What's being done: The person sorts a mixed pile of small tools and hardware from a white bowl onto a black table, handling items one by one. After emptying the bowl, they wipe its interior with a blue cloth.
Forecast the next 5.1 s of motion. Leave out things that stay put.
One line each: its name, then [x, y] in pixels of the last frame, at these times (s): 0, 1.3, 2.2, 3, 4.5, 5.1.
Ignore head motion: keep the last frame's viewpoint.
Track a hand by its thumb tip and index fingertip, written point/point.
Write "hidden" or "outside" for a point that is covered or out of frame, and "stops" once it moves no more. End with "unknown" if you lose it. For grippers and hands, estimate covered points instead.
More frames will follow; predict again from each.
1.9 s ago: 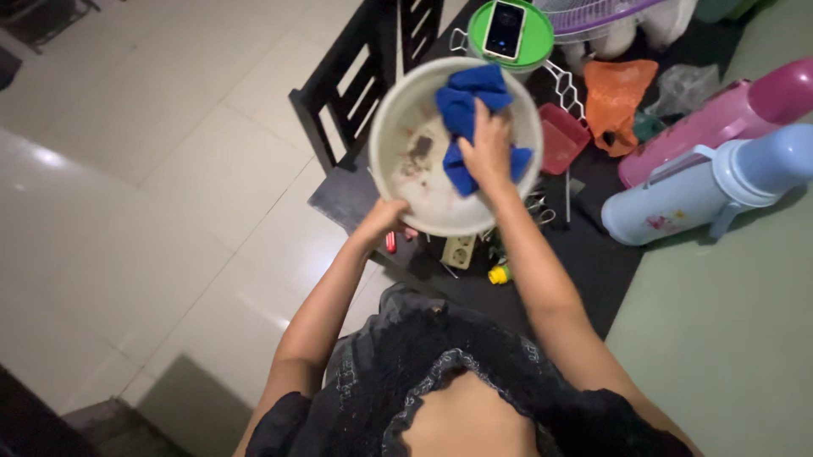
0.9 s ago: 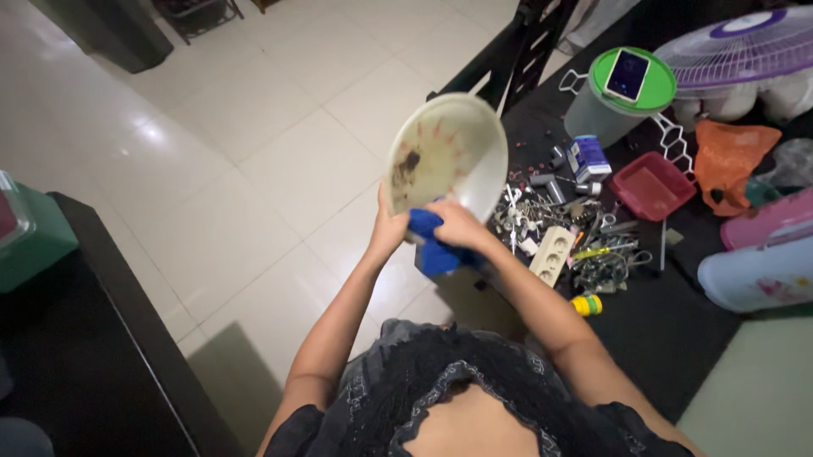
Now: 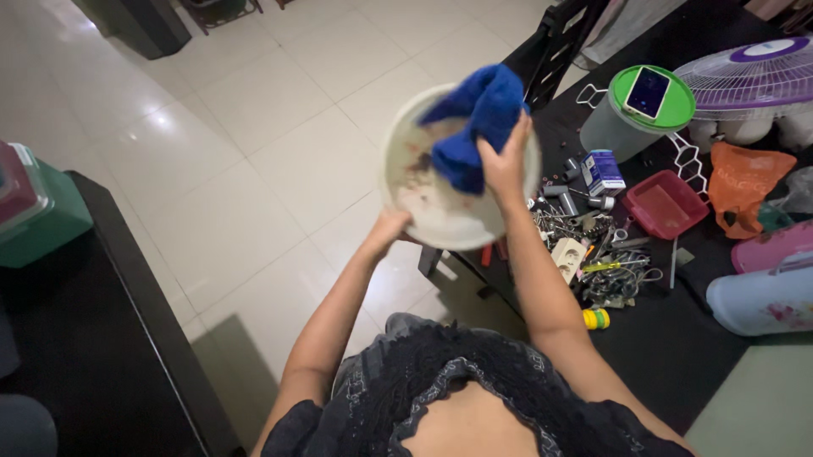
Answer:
white plastic bowl: [460, 166] [473, 166] [508, 186] [498, 176] [525, 199] [494, 173]
blue cloth: [476, 124] [472, 202] [519, 149] [454, 205] [479, 186] [459, 218]
left hand: [411, 217]/[418, 207] [433, 208]/[438, 201] [441, 231]/[447, 224] [433, 220]/[438, 210] [459, 236]/[460, 235] [440, 220]/[445, 219]
right hand: [476, 147]/[506, 112] [501, 197]/[494, 159] [516, 150]/[509, 137] [465, 221]/[448, 193] [483, 205]/[486, 166] [473, 233]/[460, 199]

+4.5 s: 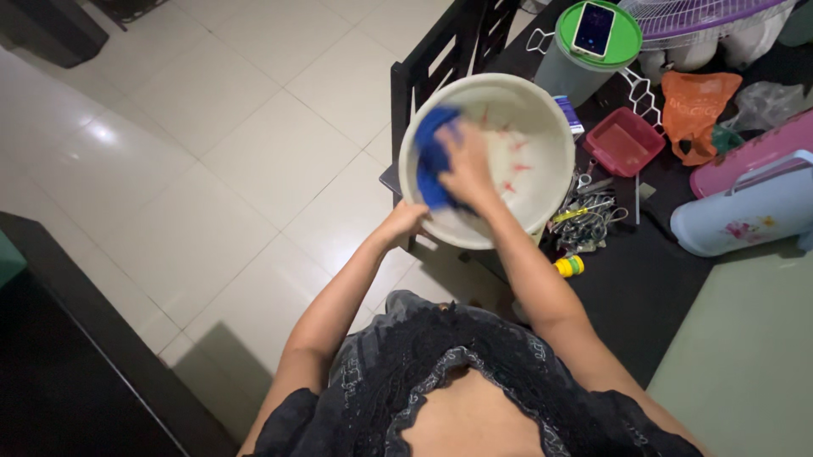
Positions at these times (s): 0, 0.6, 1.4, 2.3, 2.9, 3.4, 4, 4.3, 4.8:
white plastic bowl: [486, 160] [451, 139] [463, 124] [425, 147] [442, 176] [440, 179] [437, 183] [436, 183] [428, 191]
blue cloth: [437, 155] [423, 191] [426, 165] [564, 126] [459, 161] [451, 146] [457, 145] [449, 154] [450, 150]
left hand: [427, 209]/[429, 207] [404, 195]/[410, 193] [401, 169]/[405, 157] [362, 150]/[378, 158] [425, 166]/[429, 180] [426, 166]/[432, 176] [422, 178]/[425, 196] [419, 173]/[426, 188] [416, 182]/[414, 199]
right hand: [445, 173]/[440, 132] [439, 204]/[420, 171] [423, 207]/[431, 149] [562, 122]/[605, 114] [456, 167]/[477, 135] [432, 167]/[452, 127] [451, 151]/[466, 128] [440, 175]/[454, 147] [443, 162]/[460, 136]

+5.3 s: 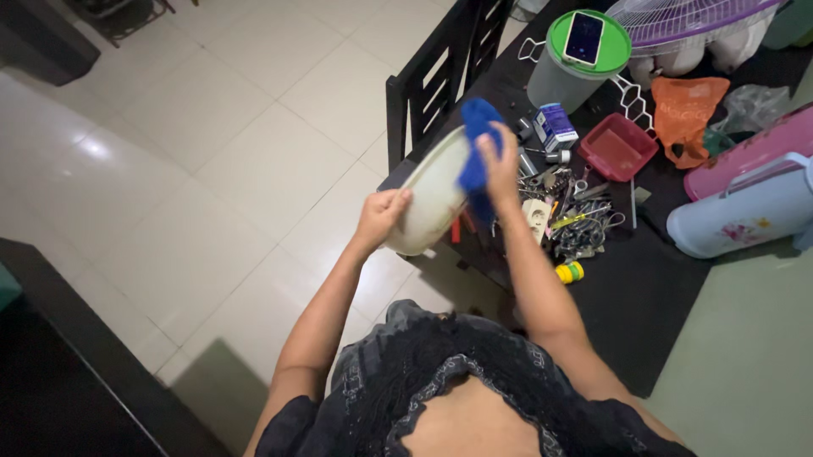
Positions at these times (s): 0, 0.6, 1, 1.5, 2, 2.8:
white plastic bowl: [436, 192] [447, 180] [427, 163] [449, 199] [478, 197] [501, 246]
blue cloth: [479, 155] [491, 168] [471, 183] [483, 161] [519, 156] [534, 215]
left hand: [406, 194]/[412, 204] [411, 180]/[418, 199] [380, 165]/[400, 178] [436, 196]/[435, 213] [461, 210]/[459, 223] [493, 250]/[492, 263]
right hand: [483, 139]/[491, 125] [490, 169]/[508, 152] [464, 191]/[481, 171] [477, 171]/[488, 150] [514, 161]/[535, 128] [532, 222]/[538, 193]

